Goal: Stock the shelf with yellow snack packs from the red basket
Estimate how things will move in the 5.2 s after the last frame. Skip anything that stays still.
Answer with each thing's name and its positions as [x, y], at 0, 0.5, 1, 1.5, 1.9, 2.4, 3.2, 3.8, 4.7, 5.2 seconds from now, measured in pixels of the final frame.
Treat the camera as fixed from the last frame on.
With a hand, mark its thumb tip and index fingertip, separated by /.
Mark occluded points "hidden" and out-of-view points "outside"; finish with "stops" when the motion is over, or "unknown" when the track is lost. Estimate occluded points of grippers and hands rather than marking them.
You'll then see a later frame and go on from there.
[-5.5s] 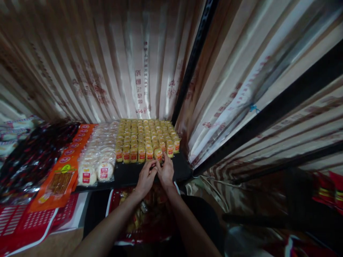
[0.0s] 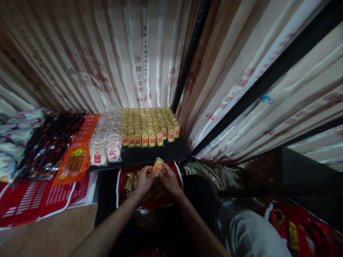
yellow snack pack with red label: [158, 165] [171, 148] [169, 142] [166, 139] stops
left hand: [154, 172]/[154, 169] [161, 160]/[166, 154] [162, 153]/[164, 145] stops
right hand: [158, 171]/[157, 165] [172, 151]/[174, 147] [170, 145]/[173, 139] [168, 142]/[169, 141] [168, 143]/[167, 142] [169, 143]/[166, 137] [168, 145]/[165, 138] [170, 145]/[169, 138] [152, 178]/[150, 177] unknown

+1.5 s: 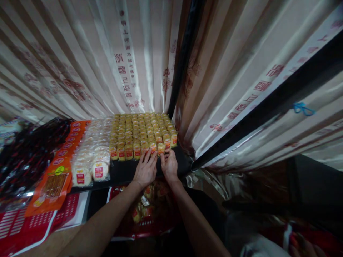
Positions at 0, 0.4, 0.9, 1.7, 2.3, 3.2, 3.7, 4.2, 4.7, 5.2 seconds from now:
right hand: [163, 154]/[164, 152] [164, 155]/[162, 153] [164, 156]/[161, 147] [164, 157]/[160, 149] [165, 158]/[163, 150] [147, 194]/[145, 192] unknown

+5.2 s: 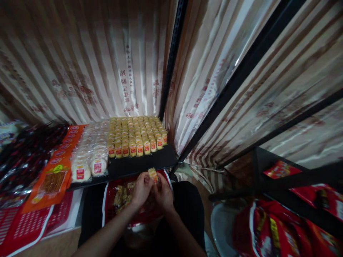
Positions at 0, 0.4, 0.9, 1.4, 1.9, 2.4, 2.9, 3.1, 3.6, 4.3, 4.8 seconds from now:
yellow snack pack with red label: [153, 175] [163, 156] [169, 142] [166, 140] stops
left hand: [151, 178]/[151, 178] [161, 159]/[161, 157] [167, 146]/[167, 142] [165, 142]/[165, 137] [165, 142]/[167, 135] [167, 143]/[168, 138] [165, 144]/[167, 140] [165, 144]/[167, 140] [161, 164]/[167, 160] [141, 201]/[141, 202] unknown
right hand: [155, 183]/[156, 174] [163, 165]/[167, 155] [169, 148]/[173, 142] [167, 144]/[172, 138] [167, 145]/[171, 138] [166, 147]/[167, 140] [166, 148]/[166, 139] [166, 148]/[167, 140] [168, 154]/[168, 146] [145, 195]/[143, 196] [151, 182]/[149, 183]

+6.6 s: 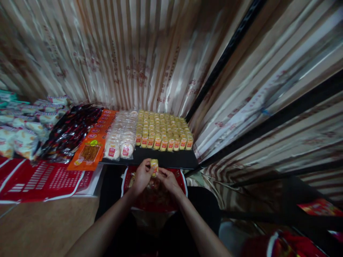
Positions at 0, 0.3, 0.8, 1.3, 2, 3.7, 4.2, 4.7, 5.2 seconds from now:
yellow snack pack with red label: [154, 167] [166, 161] [188, 152] [192, 146] stops
yellow snack pack with red label: hidden hidden hidden hidden hidden hidden hidden [151, 184] [162, 180]
left hand: [152, 168]/[151, 160] [163, 163]/[165, 158] [188, 154]/[187, 151] [192, 148]/[192, 146] [190, 153]/[192, 151] [143, 194]/[143, 191] [146, 193]/[145, 190] [149, 184]/[151, 178] [159, 180]/[158, 172]
right hand: [155, 173]/[153, 170] [168, 167]/[169, 162] [188, 165]/[189, 155] [191, 159]/[194, 149] [189, 159]/[190, 150] [147, 198]/[145, 196] unknown

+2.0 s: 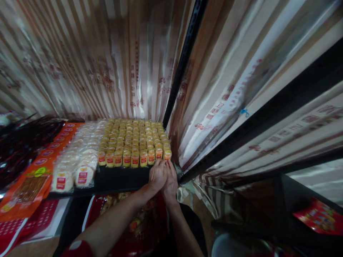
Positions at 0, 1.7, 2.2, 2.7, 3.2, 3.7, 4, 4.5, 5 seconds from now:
yellow snack pack with red label: hidden hidden hidden [121, 212] [131, 209] [149, 184] [158, 162] [159, 158] [160, 158]
left hand: [165, 166]/[168, 163] [117, 224]/[118, 218] [120, 222]/[120, 217] [119, 214]/[124, 204] [127, 208]/[128, 196] [146, 184]/[146, 175] [156, 165]/[157, 158] [158, 162]/[159, 154] [157, 164]/[156, 153]
right hand: [165, 173]/[166, 161] [120, 230]/[117, 228] unknown

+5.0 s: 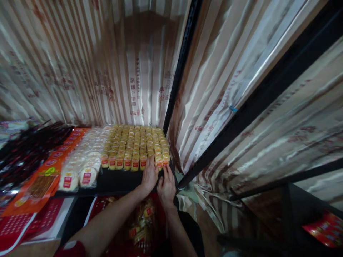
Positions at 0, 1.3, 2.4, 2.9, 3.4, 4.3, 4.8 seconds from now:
left hand: [156, 167]/[156, 157] [120, 169]/[117, 156] [120, 167]/[117, 155] [122, 167]/[118, 156] [121, 168]/[115, 155] [139, 149]/[139, 139] [144, 142]/[143, 137]
right hand: [163, 179]/[163, 166] [118, 152]/[117, 143] [113, 133]/[120, 128] [124, 159]/[122, 154] [127, 167]/[125, 164] stops

